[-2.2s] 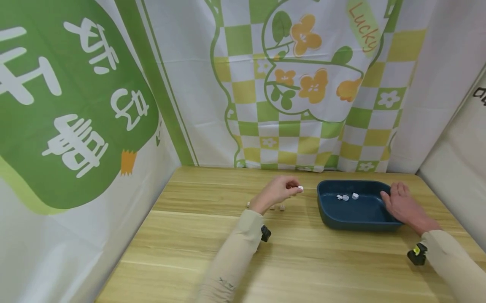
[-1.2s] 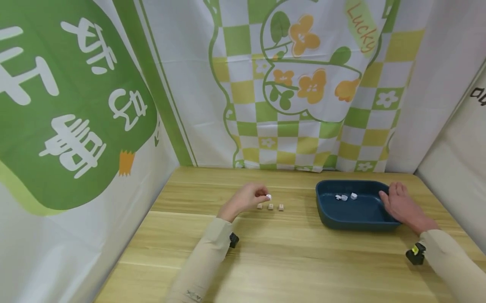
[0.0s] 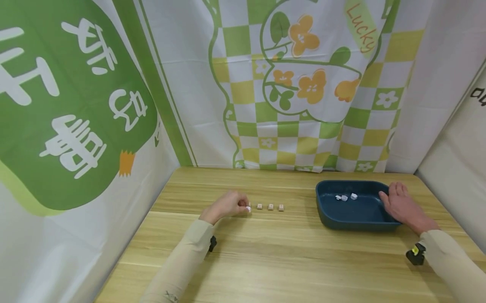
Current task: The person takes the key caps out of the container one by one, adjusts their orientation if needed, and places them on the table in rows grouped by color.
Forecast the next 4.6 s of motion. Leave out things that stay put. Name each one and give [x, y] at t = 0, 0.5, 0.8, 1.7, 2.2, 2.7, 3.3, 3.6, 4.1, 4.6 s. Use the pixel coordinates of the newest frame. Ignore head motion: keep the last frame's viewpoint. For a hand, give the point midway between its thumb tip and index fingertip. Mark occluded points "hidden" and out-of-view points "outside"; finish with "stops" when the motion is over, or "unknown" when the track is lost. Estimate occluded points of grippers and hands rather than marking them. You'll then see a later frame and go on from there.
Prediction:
left hand: [242, 208] [241, 211] [241, 212] [248, 197] [258, 193] [280, 189] [308, 188] [320, 186] [336, 189] [336, 190]

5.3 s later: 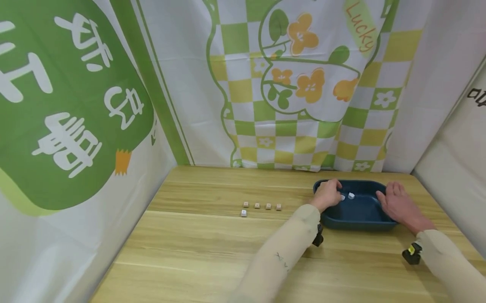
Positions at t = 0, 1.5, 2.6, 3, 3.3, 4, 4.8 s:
white key cap: hidden hidden [347, 192] [347, 188] [346, 186] [334, 184] [319, 186]
left hand: [332, 190] [330, 197] [336, 194] [339, 185] [337, 183] [325, 182] [311, 185]

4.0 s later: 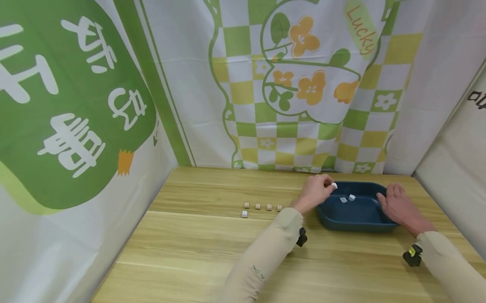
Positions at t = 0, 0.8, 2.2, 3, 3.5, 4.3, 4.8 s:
white key cap: [334, 185] [320, 187] [287, 195] [273, 204] [265, 208] [259, 212] [258, 214]
left hand: [326, 184] [312, 186] [281, 194] [266, 203] [259, 207] [253, 211] [252, 213]

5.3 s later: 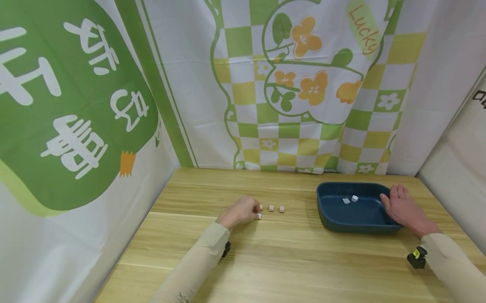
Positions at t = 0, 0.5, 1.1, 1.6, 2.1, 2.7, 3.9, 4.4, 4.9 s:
left hand: [253, 214] [254, 207] [264, 199] [280, 194] [301, 194] [323, 194] [343, 195] stops

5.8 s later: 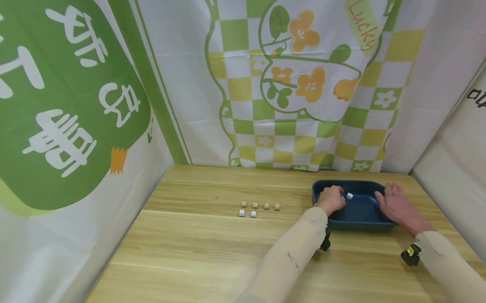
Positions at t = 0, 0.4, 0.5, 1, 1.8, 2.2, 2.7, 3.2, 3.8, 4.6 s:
left hand: [334, 195] [334, 198] [334, 198] [333, 203] [334, 205] [332, 202] [336, 200] [339, 195] [342, 193] [334, 189]

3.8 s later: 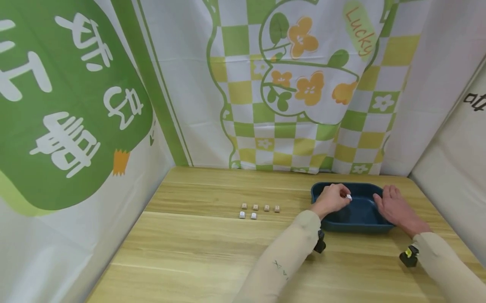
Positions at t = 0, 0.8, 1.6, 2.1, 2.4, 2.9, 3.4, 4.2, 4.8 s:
white key cap: [349, 196] [341, 192] [328, 188] [317, 187] [313, 188] [300, 188] [290, 193] [275, 206] [268, 212]
left hand: [341, 195] [334, 191] [322, 188] [311, 185] [306, 185] [295, 186] [285, 191] [268, 205] [260, 211]

